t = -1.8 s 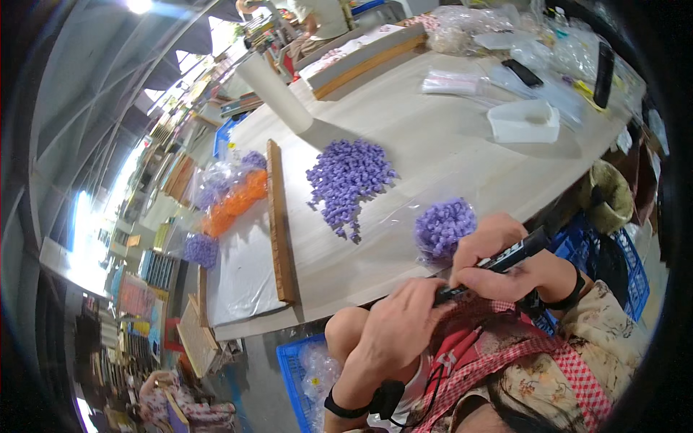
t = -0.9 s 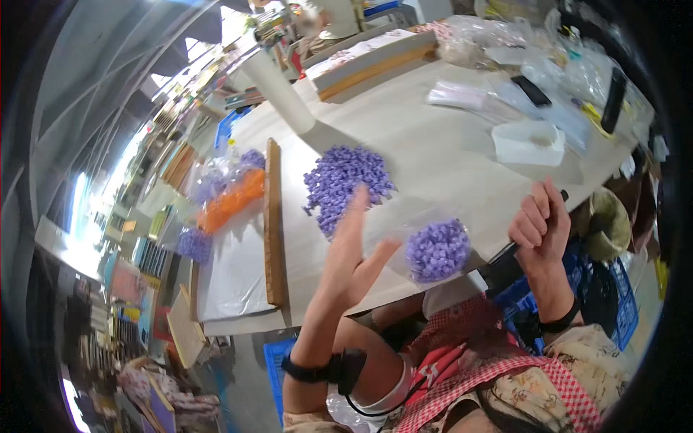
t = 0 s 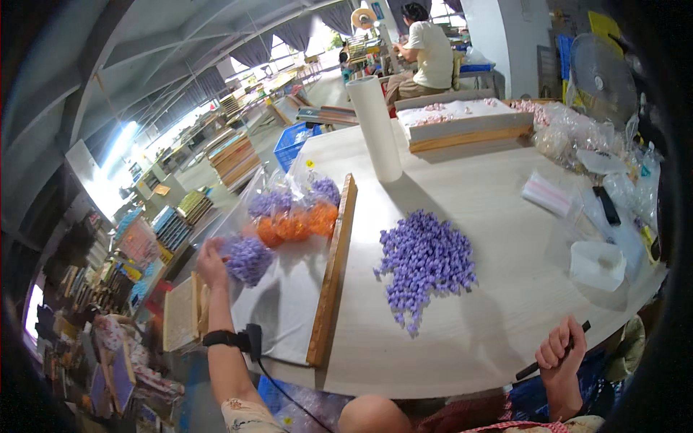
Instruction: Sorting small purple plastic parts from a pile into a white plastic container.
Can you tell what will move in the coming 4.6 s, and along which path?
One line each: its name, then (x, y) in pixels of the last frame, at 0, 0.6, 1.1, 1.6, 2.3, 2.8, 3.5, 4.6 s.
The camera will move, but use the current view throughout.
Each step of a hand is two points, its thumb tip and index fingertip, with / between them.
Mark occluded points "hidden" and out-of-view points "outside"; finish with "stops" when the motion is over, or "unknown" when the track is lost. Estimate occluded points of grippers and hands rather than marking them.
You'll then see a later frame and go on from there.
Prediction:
black marker pen: (553, 352) (577, 321) (639, 242) (625, 221) hidden hidden (624, 224) (624, 224)
white plastic scoop container: (597, 265) (597, 265) (597, 265) (597, 265) (597, 265) (586, 261) (570, 256) (275, 405)
left hand: (211, 241)/(217, 239) (243, 216)/(229, 194) (289, 270)/(282, 243) (329, 325)/(335, 299) outside outside (448, 417)/(449, 389) (312, 432)/(328, 429)
right hand: (574, 314)/(568, 341) (607, 270)/(581, 306) (646, 236)/(639, 241) (627, 216)/(626, 218) (614, 210)/(612, 198) (525, 294)/(516, 286) (583, 246)/(578, 233) (428, 234)/(418, 229)

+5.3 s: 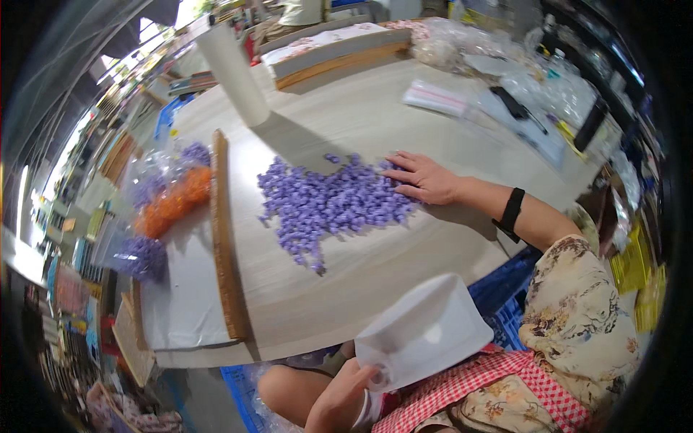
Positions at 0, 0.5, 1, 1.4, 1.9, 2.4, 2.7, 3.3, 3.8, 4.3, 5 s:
white plastic scoop container: (422, 332) (443, 336) (443, 337) (450, 339) (449, 342) (447, 343) (448, 342) stops
left hand: (372, 371)/(385, 366) (403, 353)/(403, 344) (404, 355)/(398, 360) (408, 357)/(400, 364) (410, 359)/(397, 370) (409, 360)/(397, 368) (410, 356)/(398, 367) (410, 357)/(401, 365) (414, 358)/(401, 364) stops
right hand: (400, 189)/(386, 170) (483, 191)/(473, 169) (475, 204)/(469, 196) (472, 206)/(465, 194) (480, 205)/(476, 187) (490, 208)/(484, 195) (480, 207)/(477, 193) (462, 195)/(456, 180) (469, 214)/(464, 201) (477, 207)/(472, 194) (461, 214)/(451, 201)

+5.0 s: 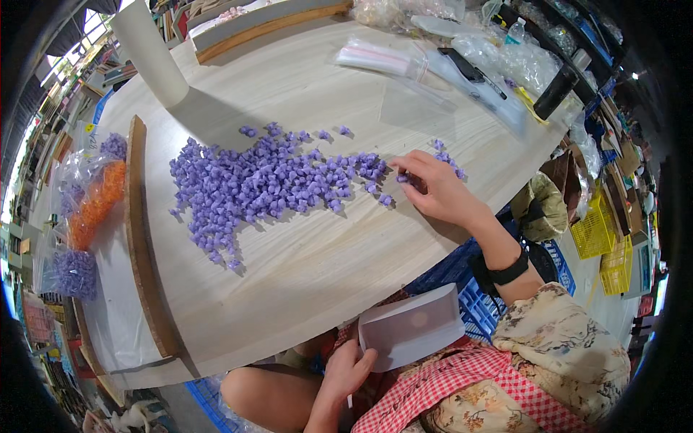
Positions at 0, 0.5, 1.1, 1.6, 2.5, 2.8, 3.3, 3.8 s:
right hand: (409, 187)/(396, 172) (408, 186)/(388, 171) (393, 198)/(383, 178) (391, 164)/(375, 147) (394, 190)/(392, 175) (388, 182)/(375, 157) (368, 234)/(353, 192) (403, 198)/(393, 172)

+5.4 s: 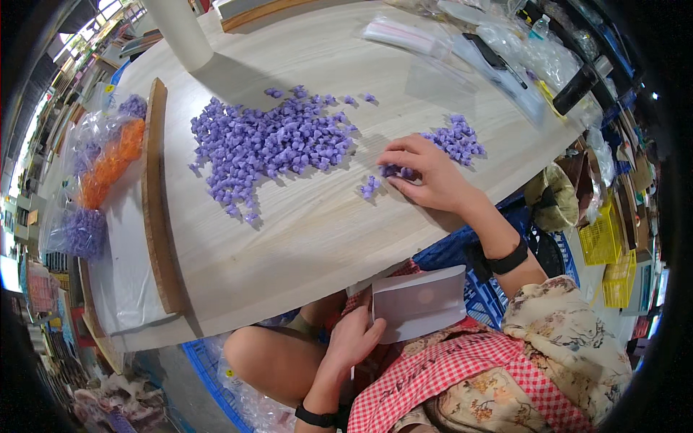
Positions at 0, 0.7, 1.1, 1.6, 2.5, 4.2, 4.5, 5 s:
white plastic scoop container: (419, 304) (417, 300) (422, 305) (422, 305) (410, 294) (406, 278) (377, 303) (400, 287)
left hand: (383, 320)/(368, 320) (382, 316)/(366, 314) (386, 318)/(373, 309) (386, 318)/(371, 315) (370, 311)/(360, 319) (359, 291)/(359, 305) (353, 305)/(354, 318) (360, 309)/(355, 320)
right hand: (397, 182)/(387, 162) (360, 106)/(351, 88) (356, 115)/(355, 110) (396, 157)/(385, 142) (440, 155)/(434, 131) (424, 319)/(404, 325) (399, 312)/(373, 305) (284, 117)/(269, 95)

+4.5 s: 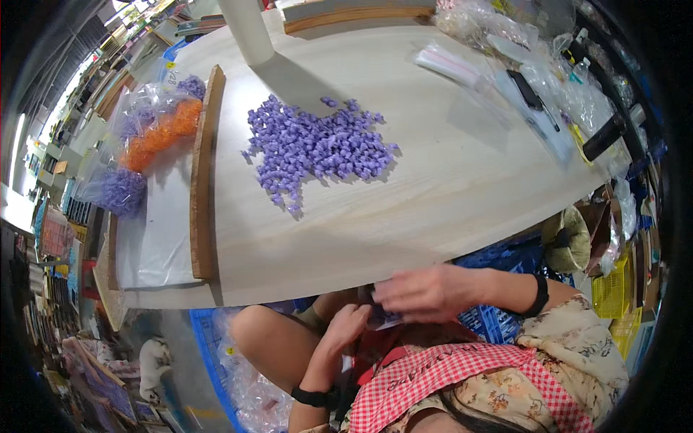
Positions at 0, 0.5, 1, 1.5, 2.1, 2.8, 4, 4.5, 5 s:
white plastic scoop container: (390, 309) (414, 298) (418, 298) (416, 304) (412, 306) (416, 307) (414, 308) (417, 309) (420, 309)
left hand: (367, 305)/(366, 319) (373, 310)/(366, 321) (378, 310)/(370, 326) (373, 315)/(366, 324) (367, 317)/(363, 325) (372, 319)/(364, 327) (367, 321)/(368, 325) (373, 320)/(366, 328) (378, 316)/(366, 333)
right hand: (409, 315)/(388, 303) (338, 124)/(327, 102) (403, 155)/(390, 138) (499, 170)/(495, 148) (483, 192)/(485, 171) (482, 171)/(475, 160) (478, 186)/(472, 170) (484, 178)/(483, 168) (482, 199)/(481, 180)

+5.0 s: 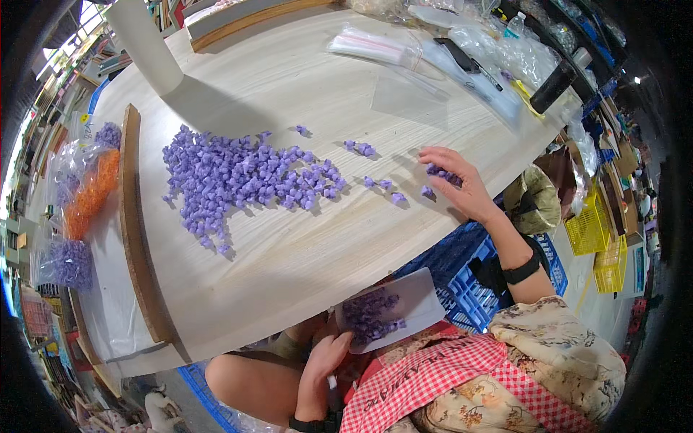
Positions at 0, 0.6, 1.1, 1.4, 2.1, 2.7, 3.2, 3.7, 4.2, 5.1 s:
white plastic scoop container: (391, 311) (391, 308) (388, 301) (378, 303) (383, 298) (384, 303) (384, 304) (386, 304) (390, 302) (391, 301)
left hand: (349, 331)/(343, 348) (351, 329)/(345, 343) (345, 330)/(346, 337) (343, 327)/(341, 329) (342, 321)/(339, 334) (338, 332)/(336, 343) (339, 333)/(338, 339) (342, 331)/(338, 341) (347, 328)/(341, 344) (348, 326)/(343, 340)
right hand: (430, 186)/(424, 165) (373, 192)/(370, 162) (371, 189)/(369, 171) (369, 279)/(366, 270) (339, 231)/(316, 192) (433, 175)/(425, 148) (421, 189)/(420, 173) (404, 184)/(401, 170) (404, 199)/(392, 171) (383, 185)/(373, 161)

